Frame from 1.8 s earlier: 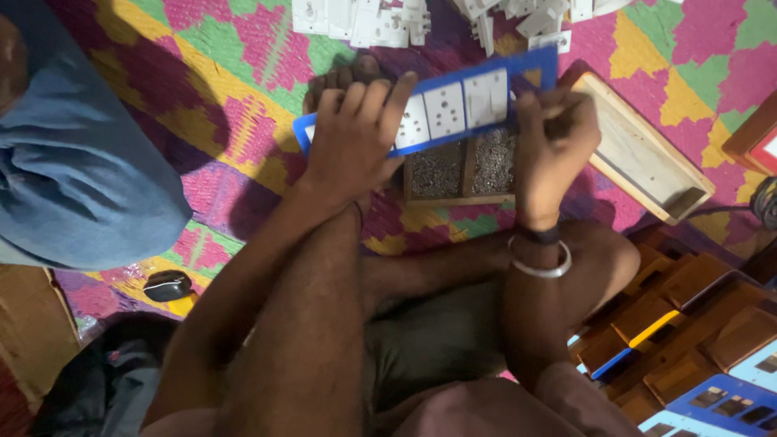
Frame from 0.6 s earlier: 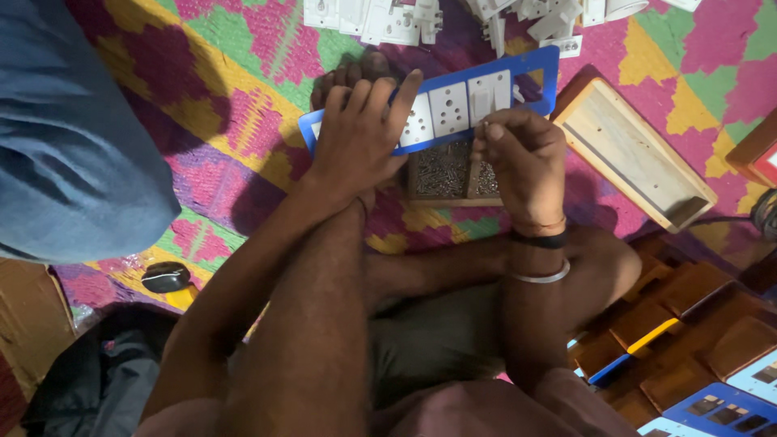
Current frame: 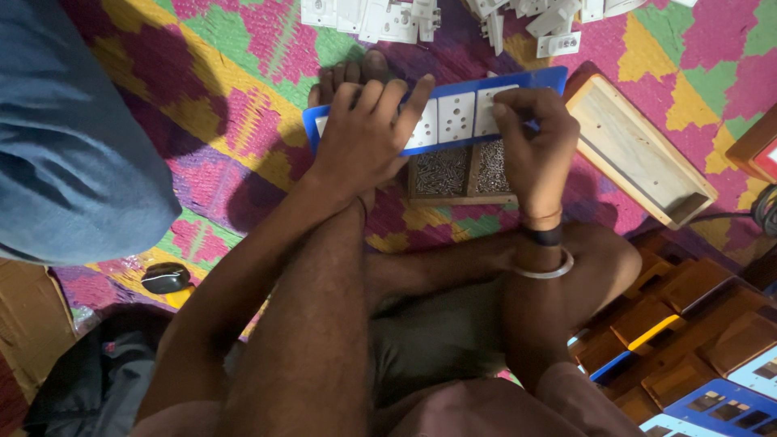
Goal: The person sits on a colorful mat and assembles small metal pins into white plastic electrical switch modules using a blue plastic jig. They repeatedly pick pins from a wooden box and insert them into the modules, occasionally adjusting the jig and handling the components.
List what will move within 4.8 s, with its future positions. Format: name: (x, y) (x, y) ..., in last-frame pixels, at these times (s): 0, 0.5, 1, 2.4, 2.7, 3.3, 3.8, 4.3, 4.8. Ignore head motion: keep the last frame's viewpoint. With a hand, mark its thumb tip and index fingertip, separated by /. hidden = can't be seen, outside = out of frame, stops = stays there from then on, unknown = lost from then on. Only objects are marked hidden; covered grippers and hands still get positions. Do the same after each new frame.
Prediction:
blue plastic plate with white switch modules: (435, 118) (436, 123) (427, 118) (448, 109) (394, 102) (413, 103) (441, 132) stops
left hand: (406, 133)/(427, 77) (410, 135)/(430, 83) (407, 150)/(412, 75) (435, 137)/(519, 112) (413, 108)/(453, 15) (394, 97)/(434, 72) (444, 132)/(479, 78) (433, 146)/(444, 137) (449, 134)/(464, 117)
right hand: (500, 107)/(503, 101) (495, 101)/(504, 99) (553, 117)/(570, 115) (558, 94)/(544, 87) (506, 145)/(507, 135) (497, 129)/(499, 128) (532, 92)/(528, 87) (525, 91)/(518, 86) (524, 82)/(521, 100)

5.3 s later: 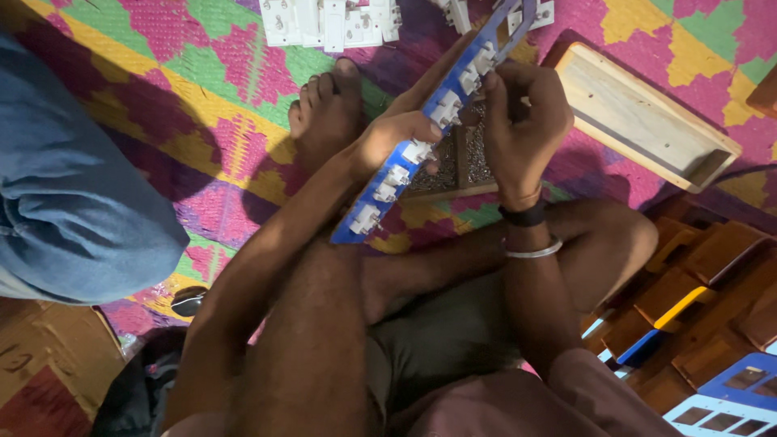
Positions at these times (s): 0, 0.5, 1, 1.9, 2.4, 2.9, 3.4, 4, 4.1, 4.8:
blue plastic plate with white switch modules: (431, 129) (433, 126) (434, 128) (427, 123) (410, 109) (411, 113) (416, 116) (416, 118) (418, 118) (426, 122)
left hand: (431, 132)/(446, 131) (433, 133)/(446, 135) (423, 141)/(449, 56) (423, 131)/(446, 50) (402, 106)/(435, 108) (404, 105)/(445, 81) (409, 116)/(429, 47) (408, 118)/(434, 41) (414, 118)/(437, 41) (425, 129)/(450, 46)
right hand: (493, 76)/(505, 78) (494, 75)/(502, 74) (498, 78)/(503, 74) (536, 72)/(517, 61) (495, 93)/(482, 49) (482, 149)/(486, 131) (473, 139)/(473, 134) (481, 132)/(480, 129) (493, 111)/(493, 111) (480, 90)/(474, 91)

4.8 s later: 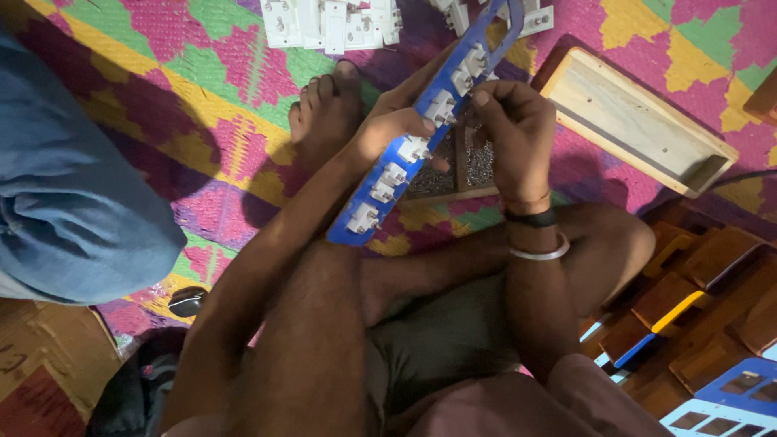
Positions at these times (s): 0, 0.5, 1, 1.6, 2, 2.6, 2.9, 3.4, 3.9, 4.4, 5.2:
blue plastic plate with white switch modules: (425, 125) (427, 126) (421, 120) (414, 116) (408, 116) (412, 119) (425, 127) (440, 142) stops
left hand: (424, 132)/(450, 49) (428, 130)/(453, 50) (412, 123)/(438, 53) (406, 112)/(434, 62) (396, 108)/(438, 82) (403, 117)/(429, 58) (424, 129)/(447, 51) (444, 149)/(473, 67) stops
right hand: (480, 94)/(473, 95) (491, 79)/(482, 109) (518, 97)/(484, 99) (492, 119)/(452, 109) (520, 137)/(511, 126) (475, 161)/(477, 159) (500, 114)/(504, 120) (509, 76)/(509, 75) (510, 75)/(510, 72) (503, 77)/(510, 75) (500, 82)/(507, 74)

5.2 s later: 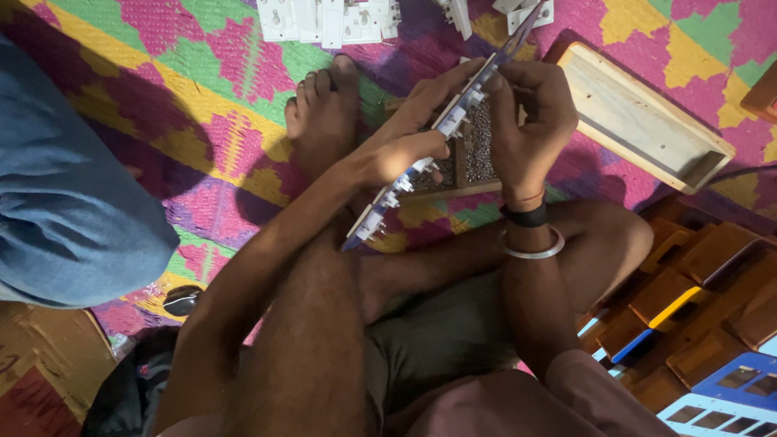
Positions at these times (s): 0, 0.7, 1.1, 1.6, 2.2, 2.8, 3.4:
blue plastic plate with white switch modules: (437, 136) (439, 137) (429, 133) (408, 117) (409, 116) (412, 119) (433, 138)
left hand: (441, 148)/(472, 60) (443, 151)/(476, 59) (433, 148)/(456, 53) (407, 123)/(419, 37) (408, 123)/(420, 38) (412, 128)/(423, 39) (436, 149)/(462, 57)
right hand: (499, 77)/(506, 69) (492, 80)/(502, 71) (526, 79)/(520, 74) (490, 141)/(487, 118) (509, 25)/(515, 18) (502, 13)/(510, 18) (502, 64)/(502, 63)

